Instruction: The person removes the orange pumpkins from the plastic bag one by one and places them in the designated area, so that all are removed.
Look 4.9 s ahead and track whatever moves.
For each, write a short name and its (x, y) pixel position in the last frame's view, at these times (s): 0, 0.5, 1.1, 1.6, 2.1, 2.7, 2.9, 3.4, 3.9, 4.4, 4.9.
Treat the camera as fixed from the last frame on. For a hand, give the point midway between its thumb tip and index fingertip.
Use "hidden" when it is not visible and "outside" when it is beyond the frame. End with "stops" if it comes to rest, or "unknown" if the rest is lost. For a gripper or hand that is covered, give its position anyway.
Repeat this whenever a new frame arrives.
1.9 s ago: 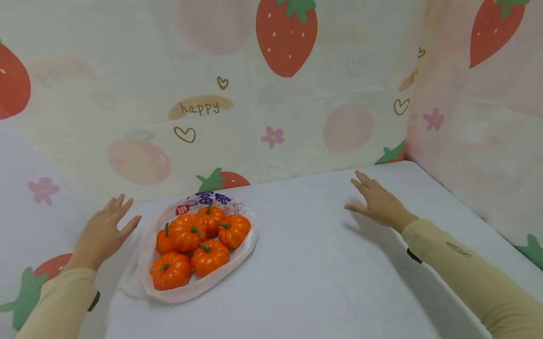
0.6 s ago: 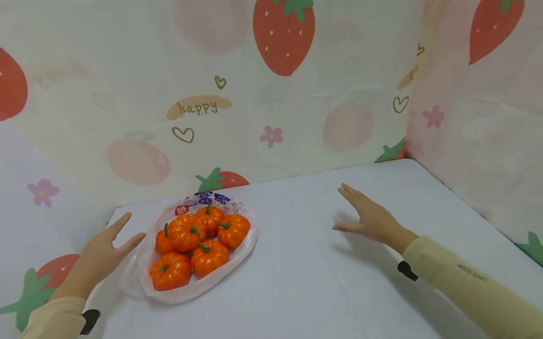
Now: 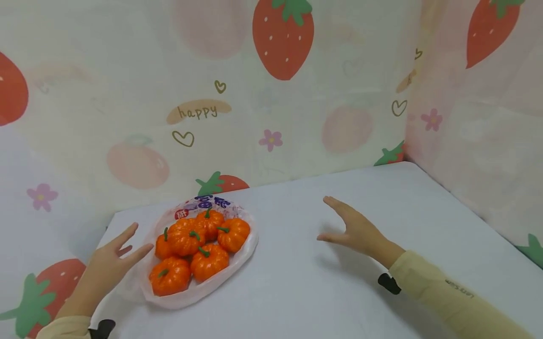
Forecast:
small orange pumpkin: (234, 234) (234, 234) (234, 234) (234, 234) (234, 234) (234, 234) (234, 234) (232, 234) (233, 231) (255, 211) (285, 198)
right hand: (314, 214) (299, 218) (283, 219) (265, 220) (248, 223) (232, 224) (229, 226) (230, 228) (231, 225) (252, 208) (280, 196)

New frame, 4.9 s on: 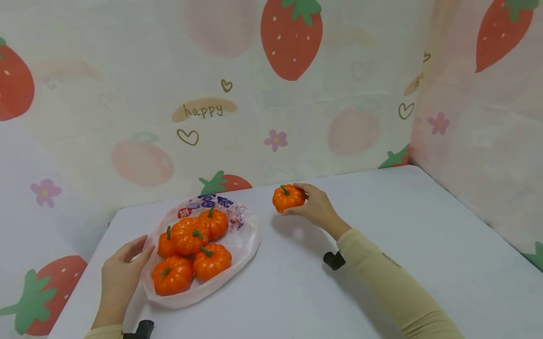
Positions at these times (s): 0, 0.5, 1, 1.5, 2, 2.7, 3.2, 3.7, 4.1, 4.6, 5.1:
small orange pumpkin: (288, 199) (304, 199) (304, 206) stops
right hand: (283, 196) (298, 196) (299, 201) unknown

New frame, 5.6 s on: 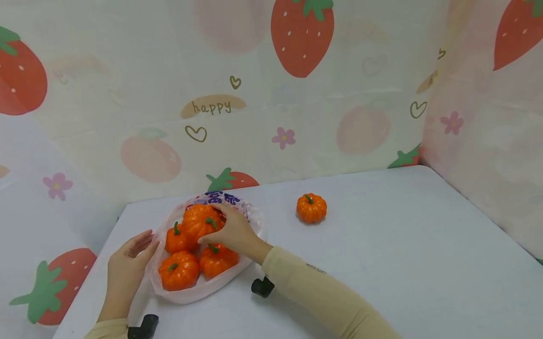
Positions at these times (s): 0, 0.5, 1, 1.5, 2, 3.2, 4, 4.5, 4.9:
small orange pumpkin: (203, 223) (226, 217) (258, 213) (296, 204) (324, 200) (358, 199) (354, 201) stops
right hand: (205, 216) (228, 211) (258, 208) (293, 202) (320, 197) (350, 196) (348, 196) (349, 188) (313, 198)

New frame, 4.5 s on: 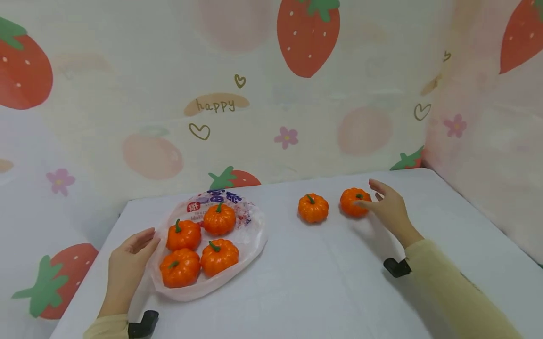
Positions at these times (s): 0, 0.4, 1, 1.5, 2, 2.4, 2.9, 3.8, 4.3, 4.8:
small orange pumpkin: (220, 257) (220, 257) (220, 257) (220, 257) (220, 257) (219, 257) (219, 257) (232, 244) (265, 241) (299, 236)
right hand: (351, 189) (315, 198) (261, 219) (234, 232) (220, 240) (219, 244) (220, 246) (233, 235) (265, 231) (297, 228)

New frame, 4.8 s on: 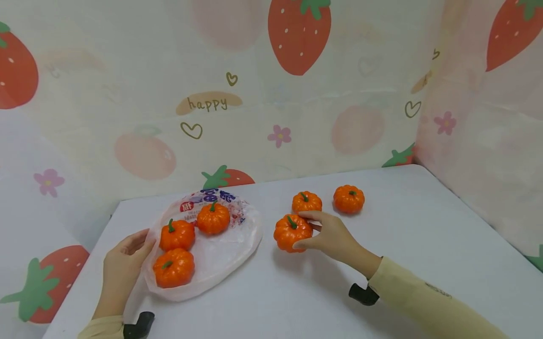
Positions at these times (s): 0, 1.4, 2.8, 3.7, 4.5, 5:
small orange pumpkin: (293, 234) (375, 217) (390, 194) stops
right hand: (291, 225) (366, 209) (383, 188) (330, 188) (238, 220) (202, 239)

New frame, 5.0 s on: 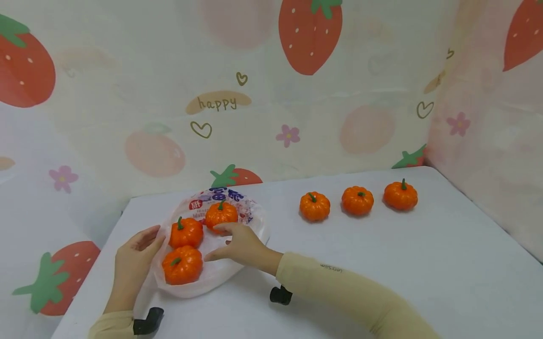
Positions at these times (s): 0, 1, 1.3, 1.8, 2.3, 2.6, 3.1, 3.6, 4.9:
small orange pumpkin: (182, 266) (182, 266) (182, 265) (183, 265) (200, 255) (224, 249) (267, 247) (303, 248) (333, 250)
right hand: (211, 237) (189, 252) (188, 253) (188, 253) (205, 244) (230, 238) (269, 238) (303, 238) (329, 241)

